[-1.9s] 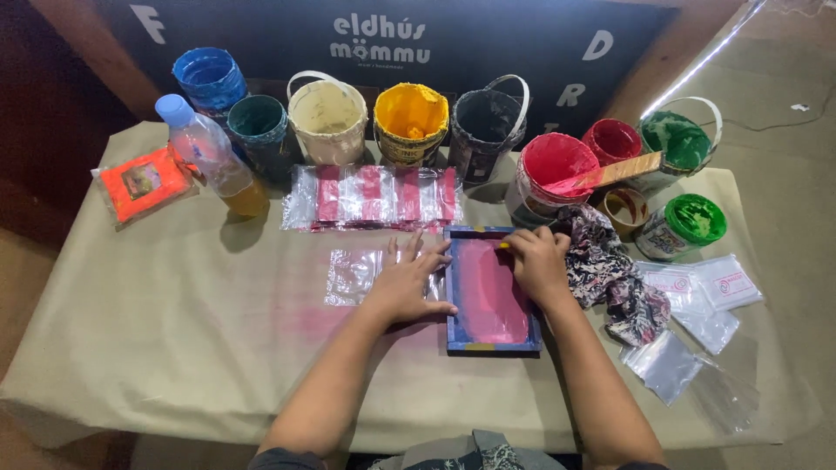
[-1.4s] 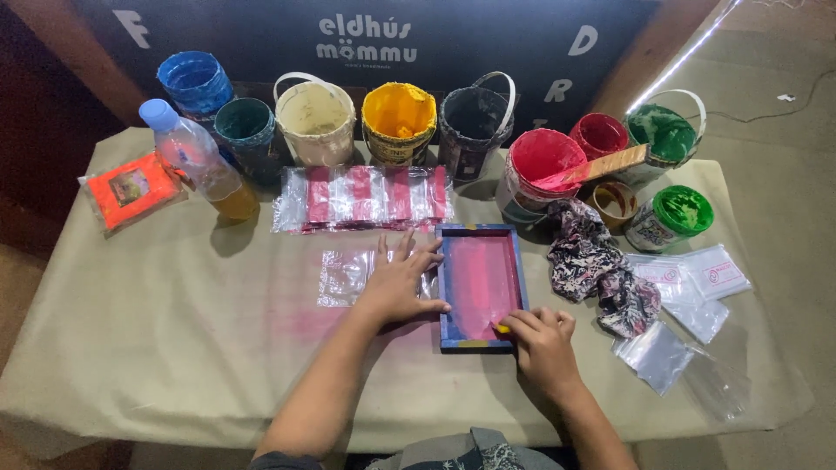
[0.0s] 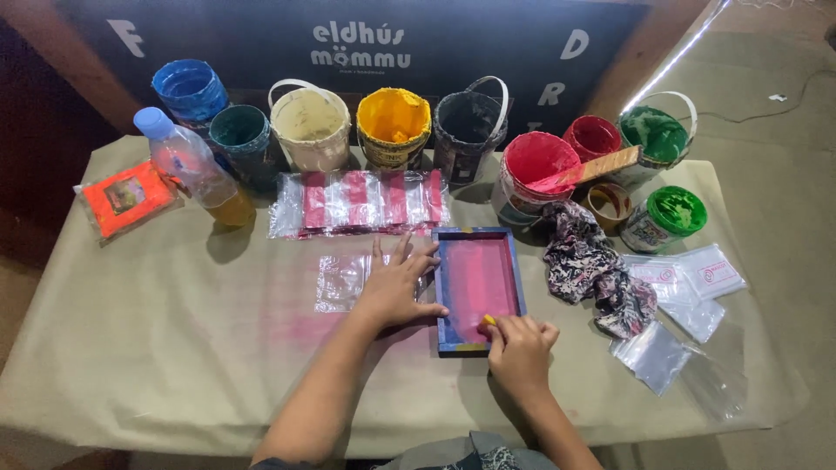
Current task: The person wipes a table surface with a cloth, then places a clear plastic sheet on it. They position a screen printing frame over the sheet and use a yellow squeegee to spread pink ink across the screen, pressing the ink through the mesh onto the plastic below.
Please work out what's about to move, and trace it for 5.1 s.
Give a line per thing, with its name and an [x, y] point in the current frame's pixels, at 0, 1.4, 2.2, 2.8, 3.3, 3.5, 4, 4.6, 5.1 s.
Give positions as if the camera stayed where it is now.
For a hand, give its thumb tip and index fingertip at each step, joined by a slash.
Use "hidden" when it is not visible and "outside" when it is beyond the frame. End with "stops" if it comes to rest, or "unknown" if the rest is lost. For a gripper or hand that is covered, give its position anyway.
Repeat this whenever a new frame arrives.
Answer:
yellow squeegee: [489, 321] [491, 263] [491, 328] [472, 247] [480, 322] [484, 337] [504, 277] [481, 242] [482, 270]
left hand: [452, 316]/[442, 258] [452, 316]/[440, 265] [453, 314]/[441, 264] [447, 292]/[439, 258] [447, 293]/[440, 259] [448, 291]/[440, 252] [416, 289]/[413, 246] [439, 307]/[441, 249] [446, 314]/[438, 250]
right hand: [494, 329]/[488, 325] [503, 268]/[497, 262] [506, 333]/[493, 322] [481, 251]/[473, 244] [494, 328]/[482, 316] [497, 341]/[481, 329] [512, 281]/[505, 275] [485, 245]/[481, 240] [494, 275]/[483, 266]

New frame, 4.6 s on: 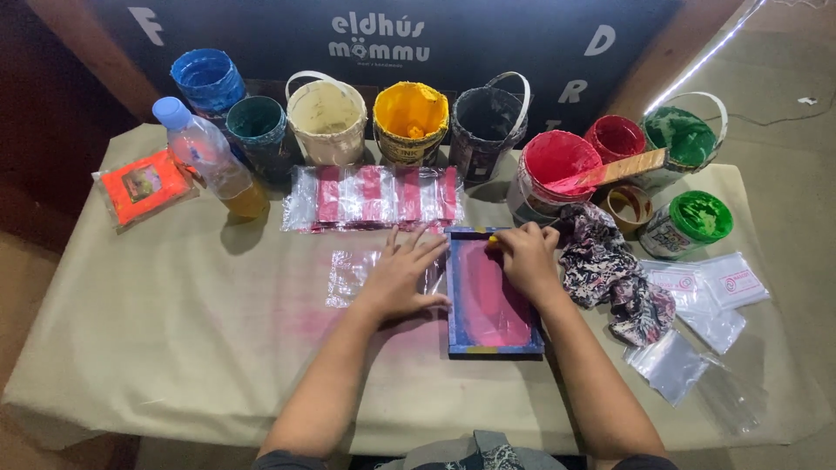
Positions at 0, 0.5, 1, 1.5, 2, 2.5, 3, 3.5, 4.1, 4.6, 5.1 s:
yellow squeegee: [492, 240] [492, 268] [496, 338] [488, 244] [491, 319] [502, 289] [488, 234] [485, 234] [485, 234] [488, 229] [490, 227]
clear plastic sheet: [384, 279] [384, 279] [384, 279] [384, 279] [384, 279] [384, 279] [389, 279] [398, 278] stops
left hand: [448, 305]/[451, 246] [455, 312]/[449, 247] [457, 313]/[449, 243] [455, 312]/[449, 253] [457, 312]/[449, 257] [457, 313]/[451, 256] [426, 285]/[429, 259] [390, 279]/[386, 260] [385, 277]/[380, 261] stops
right hand: [496, 244]/[493, 238] [505, 274]/[493, 265] [509, 343]/[497, 334] [495, 247]/[487, 243] [506, 325]/[490, 315] [505, 291]/[499, 288] [504, 227]/[498, 218] [522, 248]/[522, 228] [521, 254]/[527, 232] [502, 246]/[489, 232] [510, 244]/[496, 225]

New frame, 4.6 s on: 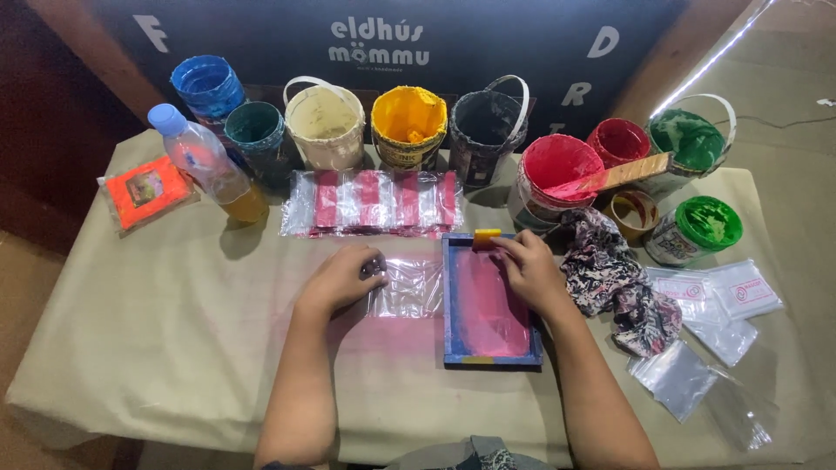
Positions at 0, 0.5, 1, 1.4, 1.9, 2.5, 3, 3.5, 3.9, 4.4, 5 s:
right hand: [503, 256]/[489, 241] [511, 254]/[497, 234] [528, 267]/[528, 252] [520, 286]/[528, 249] [526, 283]/[530, 247] [531, 282]/[533, 242] [531, 281]/[533, 243] [532, 281]/[531, 241] [533, 281]/[531, 240] [534, 279]/[533, 239] [514, 277]/[517, 230]

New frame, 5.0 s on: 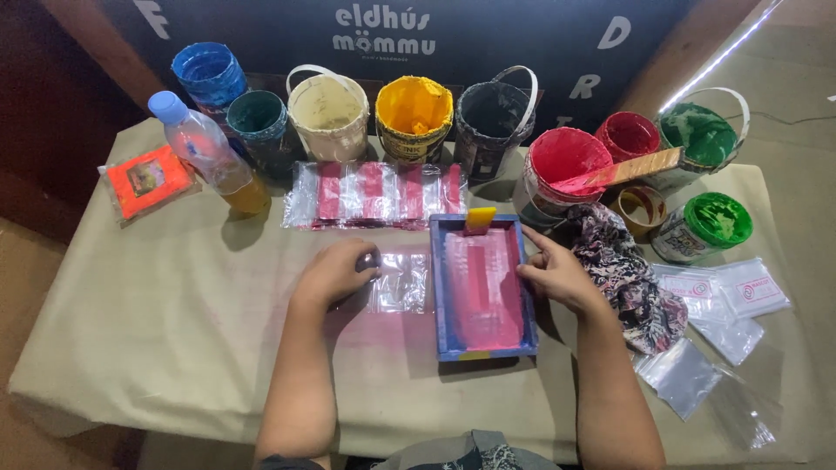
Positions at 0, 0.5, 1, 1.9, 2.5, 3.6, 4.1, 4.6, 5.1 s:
blue screen printing frame: [482, 286] [442, 292] [431, 294] [434, 295] [398, 285] [378, 299] [366, 297] [362, 297] [382, 291]
clear plastic sheet: [400, 282] [442, 281] [487, 279] [491, 284] [470, 283] [459, 287] [459, 287] [443, 289] [447, 287]
black and white patterned cloth: [626, 275] [626, 275] [626, 275] [626, 275] [626, 275] [626, 275] [626, 275] [641, 286] [638, 291]
left hand: [376, 273]/[377, 258] [410, 271]/[392, 279] [404, 265]/[381, 284] [407, 265]/[382, 284] [368, 258]/[346, 280] [349, 267]/[346, 276] [338, 272]/[336, 280] [332, 273]/[328, 282] [352, 264]/[346, 274]
right hand: [518, 271]/[522, 223] [479, 277]/[483, 233] [484, 265]/[484, 238] [515, 266]/[510, 260] [486, 271]/[476, 262] [532, 250]/[525, 246] [534, 251]/[527, 245] [602, 231]/[597, 221] [564, 250]/[566, 239]

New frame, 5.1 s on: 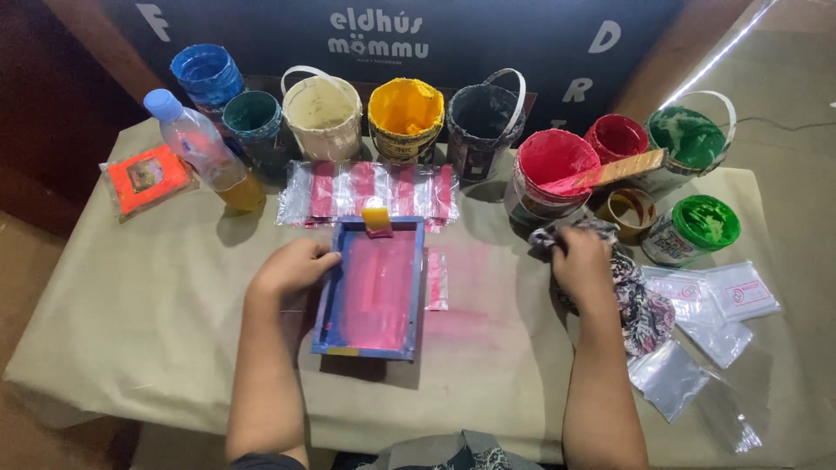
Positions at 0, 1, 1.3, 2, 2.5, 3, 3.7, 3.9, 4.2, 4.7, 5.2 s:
blue screen printing frame: [372, 286] [360, 282] [368, 295] [366, 292] [364, 290] [366, 292] [361, 286] [362, 289] [374, 301] [386, 311] [386, 309]
clear plastic sheet: [435, 281] [418, 279] [421, 283] [422, 281] [422, 281] [422, 281] [422, 281] [422, 281] [259, 283] [267, 285] [266, 286]
black and white patterned cloth: [624, 287] [598, 285] [595, 287] [598, 286] [591, 285] [587, 285] [587, 320] [585, 322] [597, 332] [610, 305] [610, 332]
left hand: [342, 257]/[337, 268] [327, 256]/[320, 272] [337, 261]/[328, 278] [336, 260]/[323, 278] [337, 258]/[321, 278] [339, 260]/[321, 280] [326, 258]/[313, 275] [329, 261]/[318, 277] [345, 264]/[326, 282] [364, 274]/[342, 285] [362, 273]/[346, 283]
right hand: [555, 248]/[557, 238] [493, 260]/[480, 256] [496, 277]/[487, 275] [494, 251]/[486, 250] [481, 266]/[478, 267] [483, 262]/[481, 266] [489, 298]/[485, 305] [490, 313]/[483, 318] [511, 332]/[504, 332] [521, 265]/[514, 263] [520, 306]/[511, 305]

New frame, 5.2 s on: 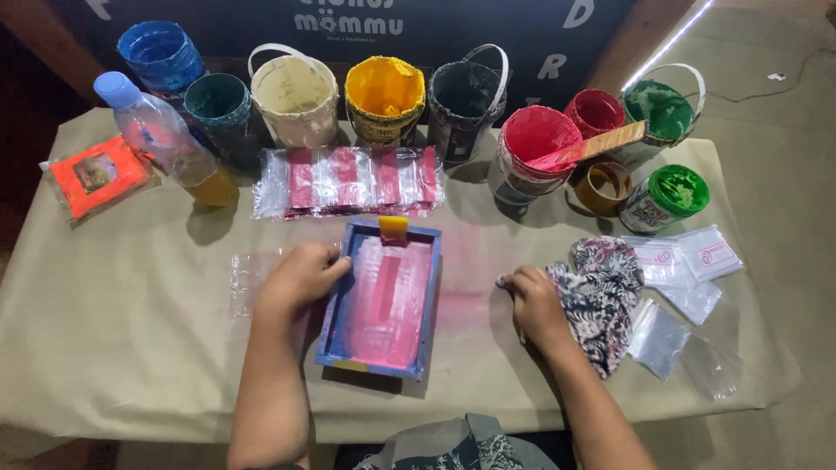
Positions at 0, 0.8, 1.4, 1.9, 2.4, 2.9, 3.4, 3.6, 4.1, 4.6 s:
blue screen printing frame: [383, 296] [366, 284] [366, 282] [364, 282] [362, 279] [361, 282] [363, 282] [361, 281] [357, 278] [369, 287]
clear plastic sheet: [251, 283] [243, 278] [419, 266] stops
black and white patterned cloth: [600, 300] [600, 304] [597, 297] [585, 311] [581, 286] [598, 309] [578, 317] [587, 316] [591, 315] [596, 316]
left hand: [356, 262]/[338, 273] [333, 250]/[317, 270] [333, 247]/[316, 268] [322, 251]/[312, 269] [327, 249]/[308, 270] [326, 249]/[309, 271] [329, 249]/[313, 270] [328, 248]/[309, 270] [322, 248]/[304, 269] [337, 251]/[320, 270]
right hand: [512, 283]/[503, 283] [523, 302]/[507, 281] [515, 274]/[504, 249] [500, 317]/[490, 293] [476, 247]/[467, 249] [518, 308]/[507, 299] [480, 315]/[466, 300] [502, 310]/[485, 301] [500, 312]/[487, 302] [507, 308]/[491, 291]

